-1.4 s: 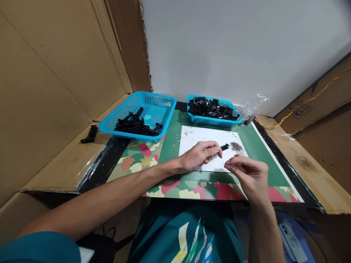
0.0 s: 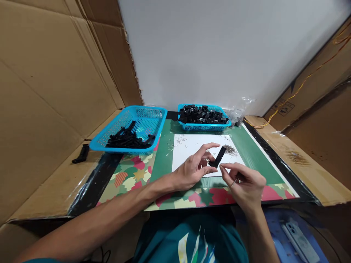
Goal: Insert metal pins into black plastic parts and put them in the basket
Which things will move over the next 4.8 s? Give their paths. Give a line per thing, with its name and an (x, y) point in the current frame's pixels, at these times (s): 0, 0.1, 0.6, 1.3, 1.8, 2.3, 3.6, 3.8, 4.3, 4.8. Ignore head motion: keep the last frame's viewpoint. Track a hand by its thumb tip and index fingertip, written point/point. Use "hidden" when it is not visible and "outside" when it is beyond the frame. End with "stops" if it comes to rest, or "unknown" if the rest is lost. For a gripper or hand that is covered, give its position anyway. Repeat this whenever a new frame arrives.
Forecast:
black plastic part: (219, 157) (219, 157) (220, 158) (219, 166) (217, 165) (214, 170) (214, 170) (214, 168) (215, 171) (216, 171)
left hand: (218, 169)/(219, 147) (219, 170)/(222, 147) (219, 169)/(223, 149) (219, 162)/(227, 165) (215, 169)/(215, 164) (212, 174)/(213, 170) (213, 173)/(212, 174) (213, 173)/(213, 174) (214, 175)/(212, 175) (216, 176)/(213, 177)
right hand: (222, 168)/(221, 169) (221, 169)/(219, 170) (222, 170)/(219, 172) (223, 168)/(219, 168) (226, 165)/(220, 162) (220, 162)/(223, 167) (215, 161)/(219, 169) (218, 158)/(222, 166) (215, 158)/(225, 169) (211, 158)/(219, 169)

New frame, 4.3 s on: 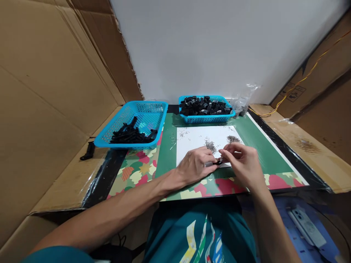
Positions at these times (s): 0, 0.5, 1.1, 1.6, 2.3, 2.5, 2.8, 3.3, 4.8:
black plastic part: (218, 161) (219, 162) (220, 162) (221, 159) (222, 158) (221, 159) (220, 158) (221, 160) (225, 156)
thin metal rod tool: hidden hidden hidden (234, 146) (241, 151) (240, 151) (236, 151) (239, 151) (244, 164)
left hand: (217, 165)/(216, 166) (219, 166)/(217, 168) (219, 166)/(217, 168) (221, 162)/(221, 158) (228, 154)/(223, 158) (227, 153)/(223, 156) (225, 151)/(221, 156) (224, 151)/(221, 155) (224, 163)/(230, 155)
right hand: (218, 149)/(228, 159) (213, 149)/(222, 159) (220, 151)/(224, 159) (229, 144)/(233, 152) (229, 146)/(231, 150) (228, 147)/(230, 151) (226, 147)/(228, 151) (231, 147)/(233, 150) (233, 162)/(233, 165)

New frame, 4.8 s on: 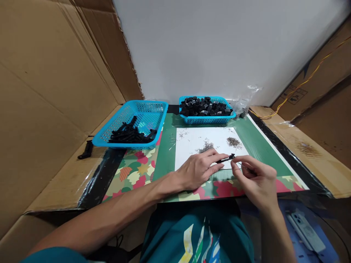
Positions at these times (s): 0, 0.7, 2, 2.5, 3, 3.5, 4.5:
thin metal rod tool: (245, 167) hidden hidden hidden (243, 156) (244, 155) (248, 151)
left hand: (223, 166)/(230, 158) (224, 169)/(227, 151) (227, 170)/(221, 158) (229, 167)/(220, 161) (218, 166)/(220, 161) (217, 167)/(215, 167) (212, 159)/(212, 155)
right hand: (233, 165)/(233, 168) (229, 168)/(226, 169) (229, 169)/(225, 166) (232, 166)/(230, 167) (238, 158)/(228, 158) (217, 147)/(223, 159) (243, 148)/(239, 153)

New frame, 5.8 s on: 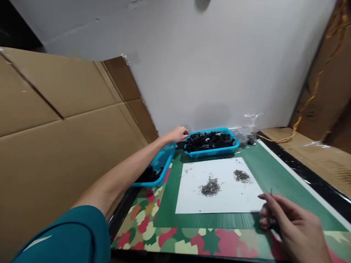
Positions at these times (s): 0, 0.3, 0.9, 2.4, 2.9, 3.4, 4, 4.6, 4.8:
black plastic part: hidden hidden (158, 143) (198, 221) (206, 216) (215, 201) (220, 194) (211, 182) (208, 179)
thin metal rod tool: (271, 197) hidden hidden (246, 229) (239, 220) (247, 216) hidden hidden hidden
left hand: (189, 138)/(188, 135) (155, 158)/(154, 154) (159, 142)/(159, 140) (220, 212)/(218, 222) (221, 206)/(221, 210) (223, 224)/(224, 180) (223, 204)/(230, 193) (214, 188)/(213, 176) (214, 192)/(220, 198)
right hand: (264, 196)/(258, 199) (261, 200)/(258, 202) (258, 190)/(261, 195) (227, 219)/(224, 223) (224, 208)/(226, 211) (230, 202)/(231, 204) (243, 197)/(242, 199) (231, 199)/(231, 202) (229, 198)/(232, 202)

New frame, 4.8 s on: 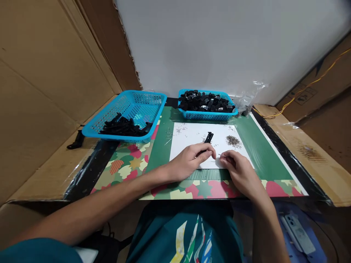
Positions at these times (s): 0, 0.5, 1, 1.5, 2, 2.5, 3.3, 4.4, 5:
black plastic part: (208, 140) (213, 146) (213, 148) (214, 153) (216, 164) (216, 165) (217, 166) (218, 163) (216, 165)
thin metal rod tool: hidden (227, 157) hidden hidden hidden hidden hidden (228, 154) (234, 155)
left hand: (215, 153)/(217, 158) (220, 168)/(218, 166) (217, 166)/(217, 168) (216, 171)/(215, 171) (218, 173)/(221, 162) (217, 172)/(221, 165) (218, 176)/(222, 165) (216, 169)/(221, 164) (216, 174)/(219, 167)
right hand: (221, 158)/(220, 161) (221, 160)/(222, 166) (218, 164)/(218, 166) (218, 170)/(218, 175) (227, 162)/(229, 166) (223, 162)/(225, 166) (233, 158)/(226, 156) (223, 152)/(224, 159) (225, 152)/(227, 160)

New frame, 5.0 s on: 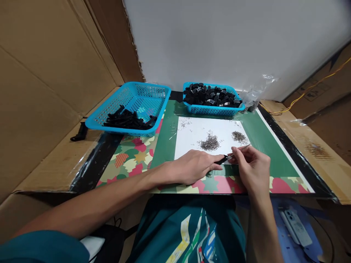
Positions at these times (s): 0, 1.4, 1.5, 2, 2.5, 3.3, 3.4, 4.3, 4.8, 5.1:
black plastic part: (222, 160) (207, 131) (207, 131) (213, 139) (214, 139) (226, 145) (225, 148) (227, 151) (229, 151) (229, 155)
thin metal rod tool: (240, 150) (229, 135) (230, 135) (234, 150) (235, 155) (237, 187) (236, 189) (229, 182) (235, 186) (233, 182)
left hand: (222, 168)/(224, 162) (215, 141)/(218, 146) (214, 142)/(217, 146) (222, 154)/(221, 156) (223, 154)/(219, 157) (222, 156)/(229, 140) (222, 158)/(229, 141) (223, 159)/(231, 150) (225, 161)/(231, 149) (227, 157)/(226, 157)
right hand: (231, 147)/(233, 155) (224, 141)/(225, 143) (226, 141)/(226, 144) (219, 156)/(223, 150) (224, 155)/(223, 158) (227, 162)/(221, 161) (226, 161)/(220, 160) (223, 160)/(215, 160) (224, 162)/(218, 160) (222, 162)/(218, 161)

